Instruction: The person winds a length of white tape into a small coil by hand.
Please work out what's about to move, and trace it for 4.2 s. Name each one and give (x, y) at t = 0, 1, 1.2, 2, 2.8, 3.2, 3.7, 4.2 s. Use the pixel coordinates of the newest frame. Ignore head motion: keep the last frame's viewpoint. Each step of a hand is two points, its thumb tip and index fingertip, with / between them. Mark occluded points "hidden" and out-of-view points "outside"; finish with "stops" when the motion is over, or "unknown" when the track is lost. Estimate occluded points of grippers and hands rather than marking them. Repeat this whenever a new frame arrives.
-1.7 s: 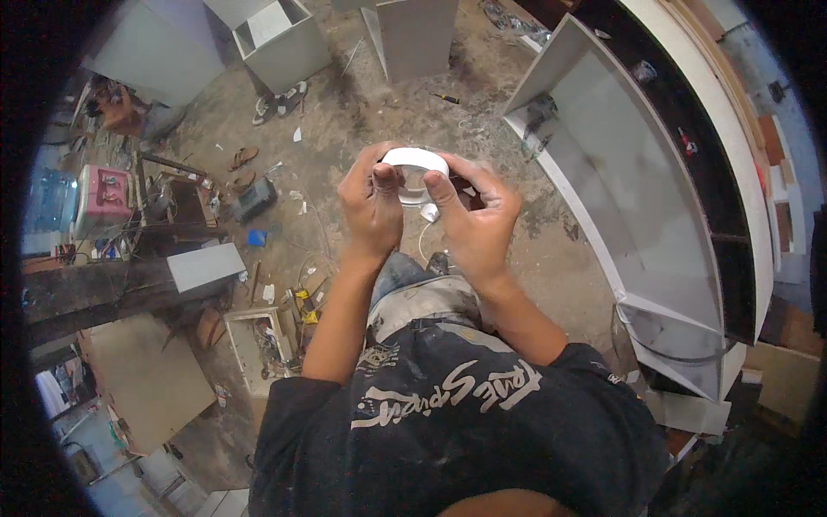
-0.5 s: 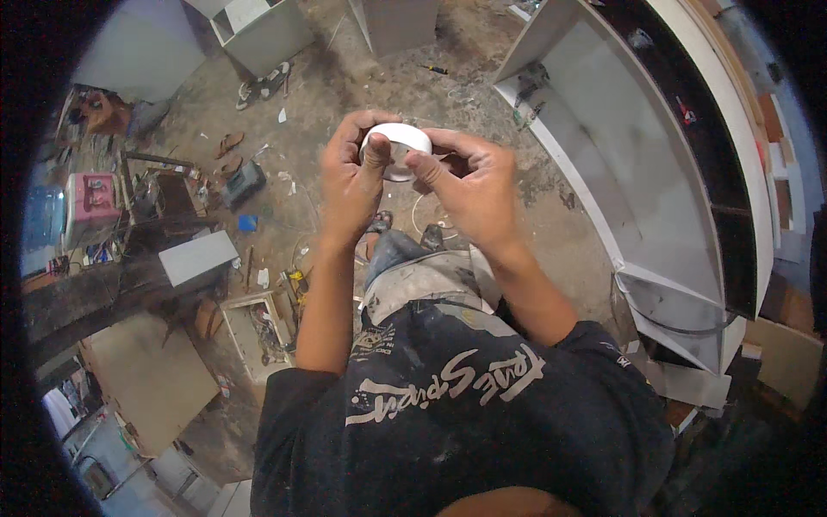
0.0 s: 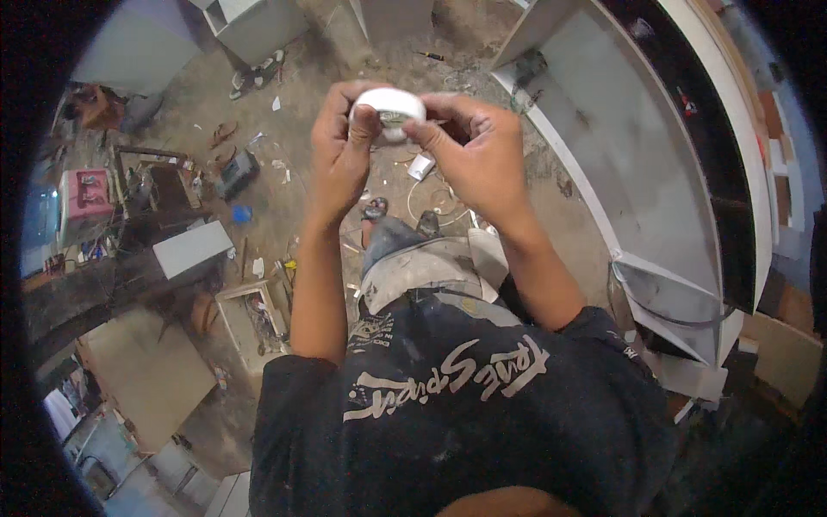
white tape coil: (388, 114) (385, 149) (388, 136) (374, 146) (363, 144) (366, 139) (372, 138) (378, 150)
left hand: (373, 104)/(383, 100) (381, 132)/(384, 130) (371, 126)/(378, 123) (364, 128)/(363, 101) (354, 130)/(351, 92) (346, 126)/(346, 95) (347, 137)/(334, 101) (364, 138)/(353, 101)
right hand: (412, 126)/(416, 111) (389, 157)/(398, 136) (404, 147)/(399, 137) (392, 161)/(401, 136) (375, 145)/(380, 119) (381, 165)/(383, 133) (381, 163)/(381, 146) (390, 150)/(399, 135)

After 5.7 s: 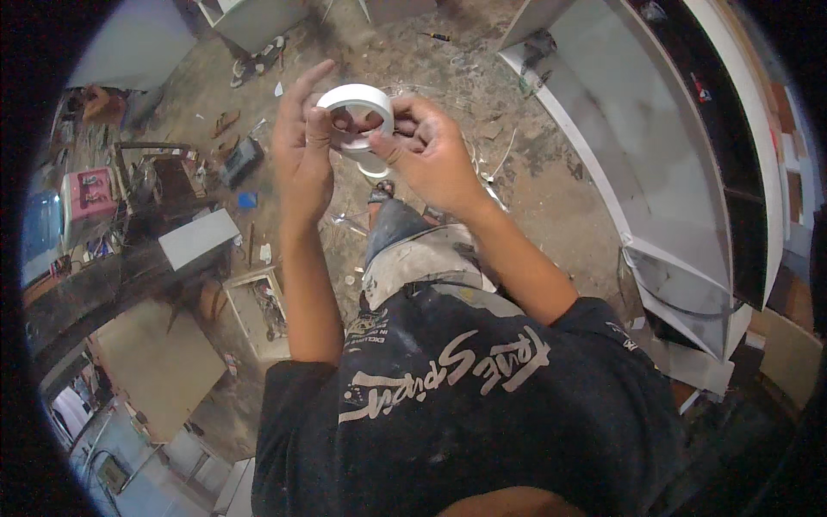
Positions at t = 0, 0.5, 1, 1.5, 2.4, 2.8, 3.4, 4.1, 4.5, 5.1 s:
white tape coil: (355, 116) (366, 111) (372, 105) (371, 128) (371, 151) (384, 150) (391, 146) (385, 140) (373, 147) (379, 143)
left hand: (326, 106)/(325, 70) (342, 98)/(340, 66) (345, 101)/(345, 69) (357, 101)/(363, 77) (360, 130)/(366, 107) (376, 142)/(374, 108) (377, 152)/(369, 114) (369, 145)/(357, 109) stops
right hand: (371, 134)/(373, 109) (378, 125)/(379, 107) (386, 109)/(394, 96) (386, 119)/(391, 91) (389, 162)/(383, 145) (398, 162)/(401, 143) (411, 150)/(415, 126) (409, 146)/(403, 129) (394, 143)/(393, 121) (391, 149)/(394, 128)

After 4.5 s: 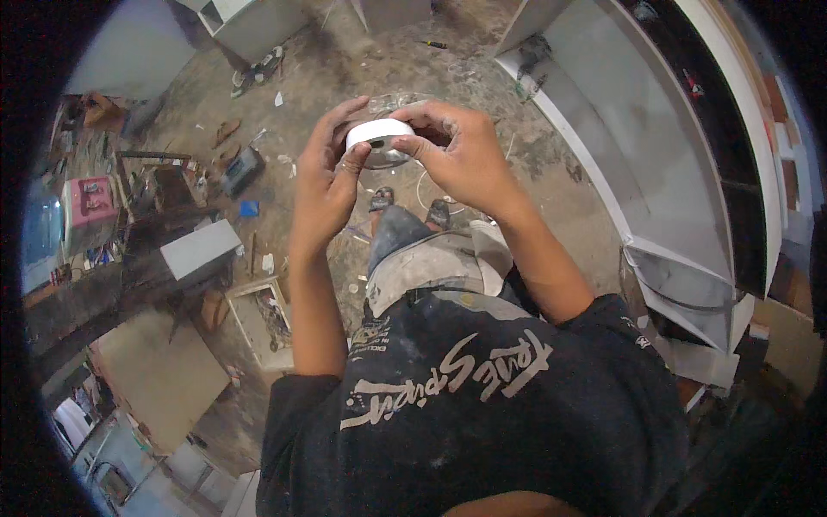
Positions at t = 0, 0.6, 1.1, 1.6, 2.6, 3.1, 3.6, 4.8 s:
white tape coil: (380, 142) (385, 139) (386, 136) (393, 128) (392, 126) (392, 140) (384, 147) (384, 132)
left hand: (371, 139)/(366, 105) (375, 142)/(365, 103) (369, 136)/(353, 100) (380, 132)/(362, 90) (374, 134)/(353, 91) (379, 146)/(354, 96) (378, 154)/(351, 99) (369, 140)/(349, 92)

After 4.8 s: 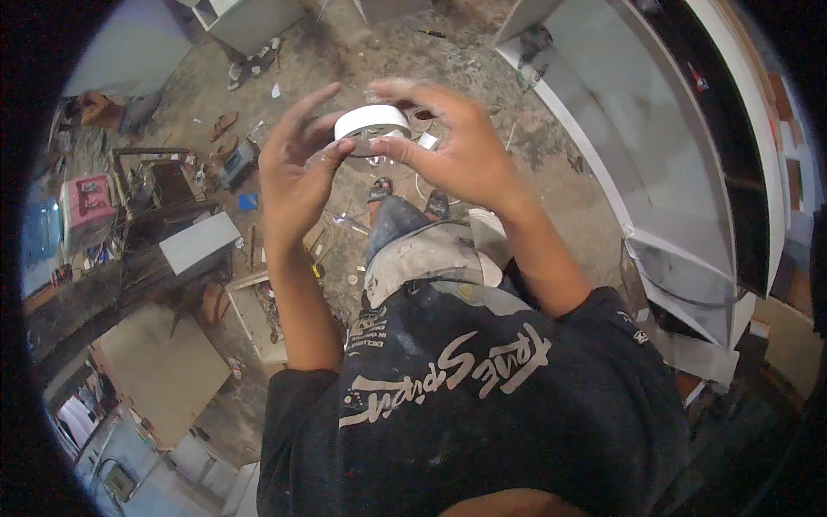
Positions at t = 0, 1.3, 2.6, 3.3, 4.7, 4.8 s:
white tape coil: (372, 129) (394, 125) (391, 117) (388, 103) (359, 130) (358, 135)
left hand: (357, 138)/(335, 89) (373, 141)/(343, 90) (365, 141)/(338, 94) (365, 134)/(338, 87) (346, 141)/(320, 98) (347, 143)/(321, 100)
right hand: (379, 141)/(386, 99) (404, 119)/(403, 104) (421, 126)/(417, 107) (403, 121)/(399, 102) (370, 145)/(371, 116) (374, 144)/(376, 111)

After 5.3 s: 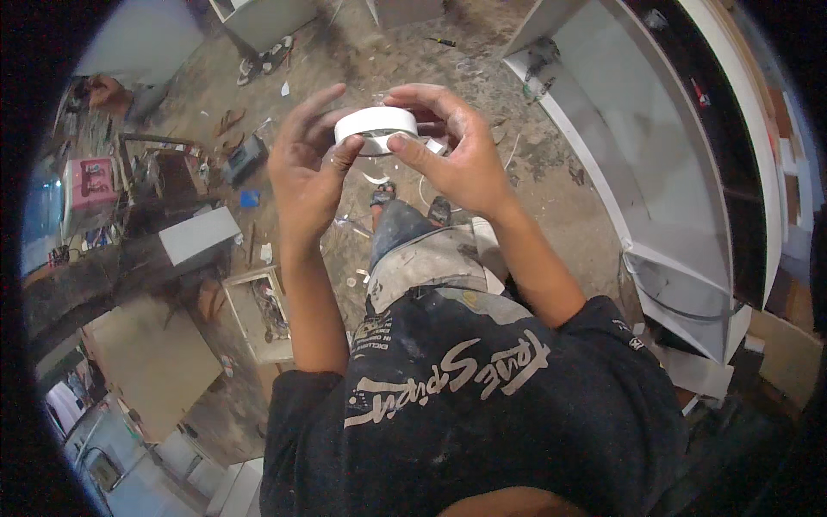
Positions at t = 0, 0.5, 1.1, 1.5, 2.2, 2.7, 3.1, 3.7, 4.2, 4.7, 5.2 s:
white tape coil: (376, 131) (367, 128) (374, 134) (378, 125) (386, 142) (376, 122) (389, 111) (393, 115) (389, 137) (390, 128) (382, 129)
left hand: (366, 135)/(339, 92) (357, 137)/(326, 94) (357, 136)/(333, 94) (362, 140)/(336, 95) (379, 152)/(355, 97) (356, 127)/(327, 88) (370, 127)/(342, 85) (370, 127)/(347, 91) (376, 128)/(354, 90) (366, 123)/(346, 95) (364, 127)/(344, 96)
right hand: (392, 142)/(398, 99) (388, 152)/(393, 111) (385, 153)/(392, 118) (392, 141)/(394, 123) (398, 140)/(400, 116) (397, 143)/(403, 114) (398, 137)/(400, 116) (414, 120)/(419, 90) (398, 137)/(403, 116) (401, 148)/(407, 126) (404, 141)/(396, 127)

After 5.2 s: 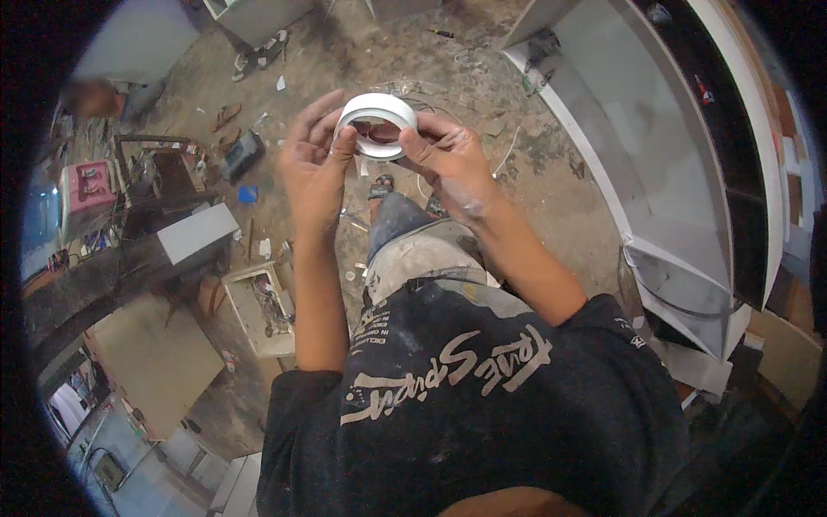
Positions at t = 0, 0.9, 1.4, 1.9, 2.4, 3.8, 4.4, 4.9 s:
left hand: (359, 124)/(338, 92) (372, 137)/(350, 95) (364, 129)/(342, 90) (366, 126)/(342, 88) (370, 126)/(342, 85) (353, 124)/(325, 85) (358, 127)/(339, 86) (362, 129)/(335, 82)
right hand: (399, 137)/(391, 123) (396, 132)/(400, 104) (395, 131)/(394, 105) (429, 117)/(409, 103) (401, 119)/(405, 101) (392, 139)/(398, 101) (393, 149)/(390, 128) (399, 131)/(400, 98)

